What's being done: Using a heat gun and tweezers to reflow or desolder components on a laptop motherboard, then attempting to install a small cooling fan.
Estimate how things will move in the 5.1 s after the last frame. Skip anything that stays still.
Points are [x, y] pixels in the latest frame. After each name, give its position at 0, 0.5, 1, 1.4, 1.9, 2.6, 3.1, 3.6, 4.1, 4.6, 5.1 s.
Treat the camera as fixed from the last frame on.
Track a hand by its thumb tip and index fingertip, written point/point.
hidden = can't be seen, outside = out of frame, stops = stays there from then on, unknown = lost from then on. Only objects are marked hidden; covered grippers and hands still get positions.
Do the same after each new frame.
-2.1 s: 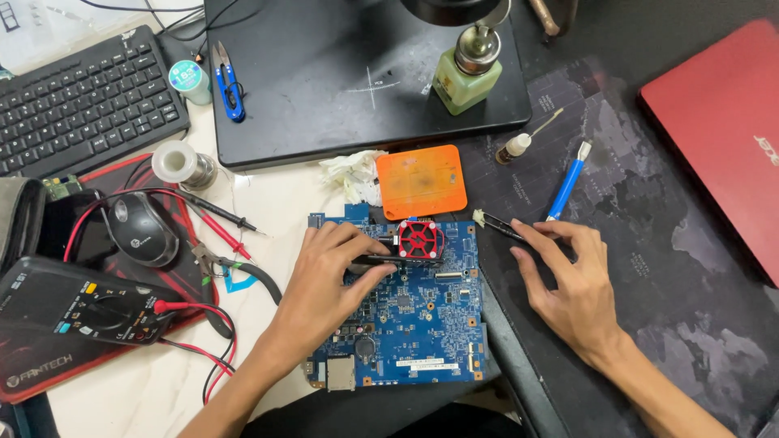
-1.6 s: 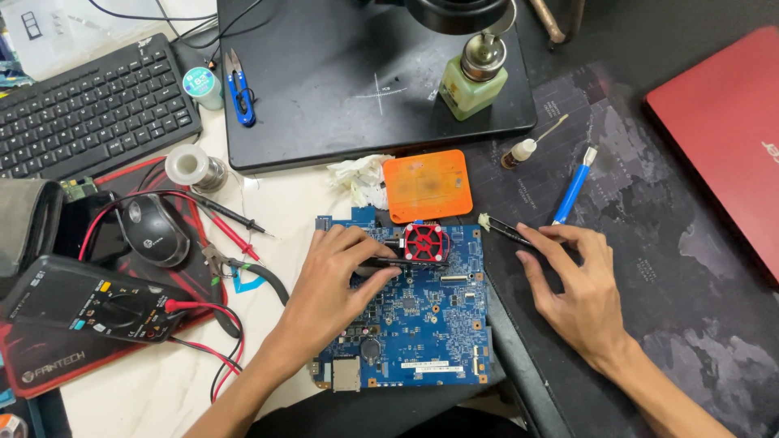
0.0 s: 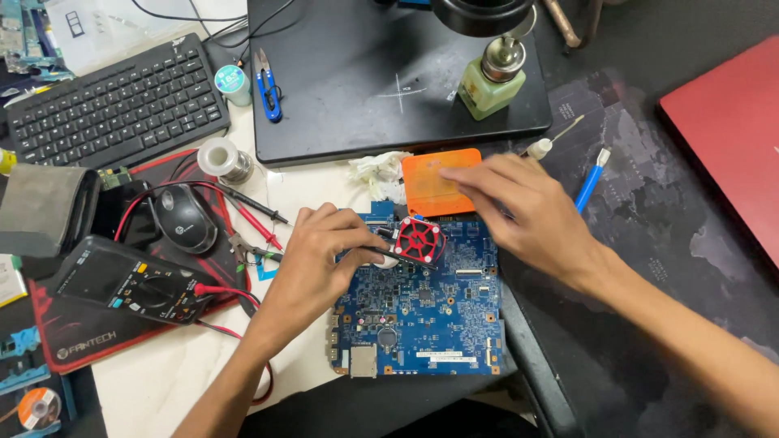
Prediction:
small red cooling fan on black bracket: [416, 241] [403, 244] [416, 257] [412, 256] [414, 256] [411, 257] [432, 258] stops
crumpled white tissue: [380, 176] [380, 176] [377, 182] [414, 178] [398, 174] [418, 212] [415, 210] [419, 212] [424, 210] [396, 198] [388, 184]
left hand: [375, 259]/[383, 252] [361, 261]/[368, 253] [375, 270]/[380, 260] [371, 273]/[374, 261] [374, 274]/[378, 263] [370, 273]/[374, 264] [394, 278]/[398, 267] [393, 289]/[387, 238] [392, 289]/[379, 238] [392, 286]/[378, 241] [394, 286]/[379, 244]
right hand: [466, 194]/[447, 169] [405, 170]/[379, 157] [378, 184]/[362, 163] [454, 246]/[435, 231] [405, 192]/[402, 164] [458, 270]/[438, 238] [455, 245]/[437, 228] [452, 241]/[445, 224] [462, 240]/[449, 228] [410, 199]/[405, 185] [406, 198]/[393, 171]

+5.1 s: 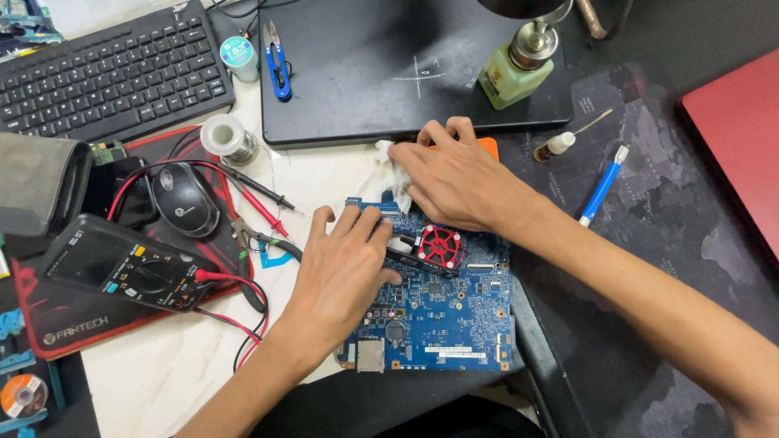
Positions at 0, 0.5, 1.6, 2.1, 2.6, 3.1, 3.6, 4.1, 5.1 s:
small red cooling fan on black bracket: [438, 248] [440, 251] [446, 219] [444, 216] [451, 219] [459, 233] [455, 227] stops
left hand: [398, 279]/[383, 235] [391, 263]/[390, 242] [397, 247]/[403, 234] [396, 244]/[403, 230] [407, 247]/[408, 233] [404, 255]/[415, 244] [408, 256]/[413, 239] stops
right hand: [412, 188]/[400, 158] [423, 183]/[400, 156] [497, 233]/[471, 206] unknown

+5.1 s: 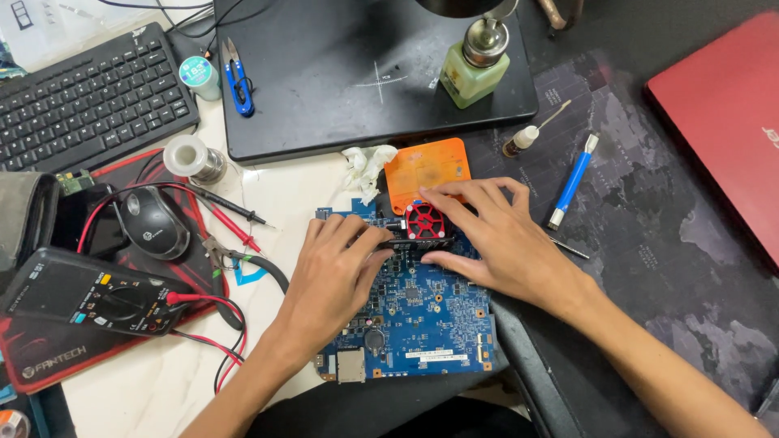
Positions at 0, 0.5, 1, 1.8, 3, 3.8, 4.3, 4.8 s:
small red cooling fan on black bracket: [424, 223] [424, 223] [424, 222] [411, 244] [422, 227] stops
left hand: [387, 257]/[386, 239] [388, 257]/[386, 238] [388, 256]/[386, 238] [370, 273]/[365, 259] [376, 271]/[374, 250] stops
right hand: [429, 265]/[424, 195] [429, 266]/[426, 197] [430, 263]/[424, 198] [418, 280]/[415, 220] [425, 263]/[422, 205] stops

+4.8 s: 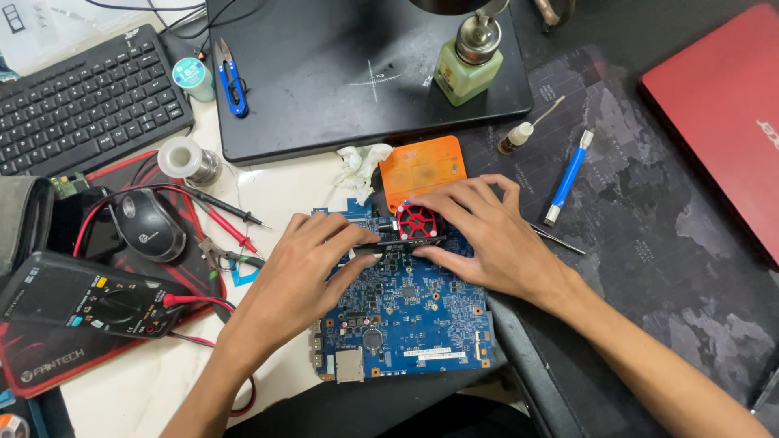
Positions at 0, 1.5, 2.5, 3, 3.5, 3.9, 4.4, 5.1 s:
small red cooling fan on black bracket: [416, 224] [400, 248] [415, 224] [419, 223] [420, 221] [404, 236] [414, 230] [420, 231]
left hand: [371, 264]/[372, 242] [350, 280]/[351, 261] [365, 259]/[368, 246] [364, 250]/[371, 236] [369, 252]/[375, 238] [351, 266]/[357, 250] [352, 272]/[356, 256] [345, 236]/[354, 216]
right hand: [420, 260]/[416, 202] [408, 284]/[402, 225] [417, 260]/[415, 203] [420, 259]/[418, 200] [423, 255]/[420, 200] [408, 270]/[406, 214] [418, 268]/[414, 211] [426, 266]/[422, 207]

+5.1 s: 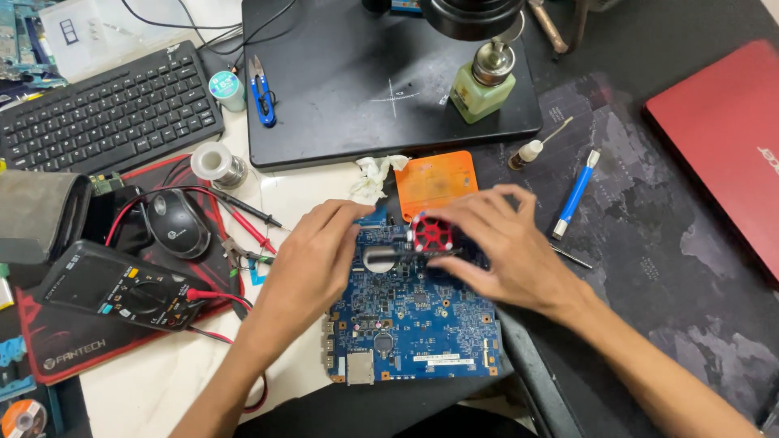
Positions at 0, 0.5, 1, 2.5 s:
small red cooling fan on black bracket: [432, 236] [464, 211] [435, 222] [426, 233]
left hand: [361, 238]/[370, 219] [450, 294]/[435, 238] [454, 328]/[444, 282] [439, 344]/[435, 300]
right hand: [437, 270]/[435, 213] [465, 243]/[468, 188] [436, 255]/[438, 204] [429, 265]/[429, 215]

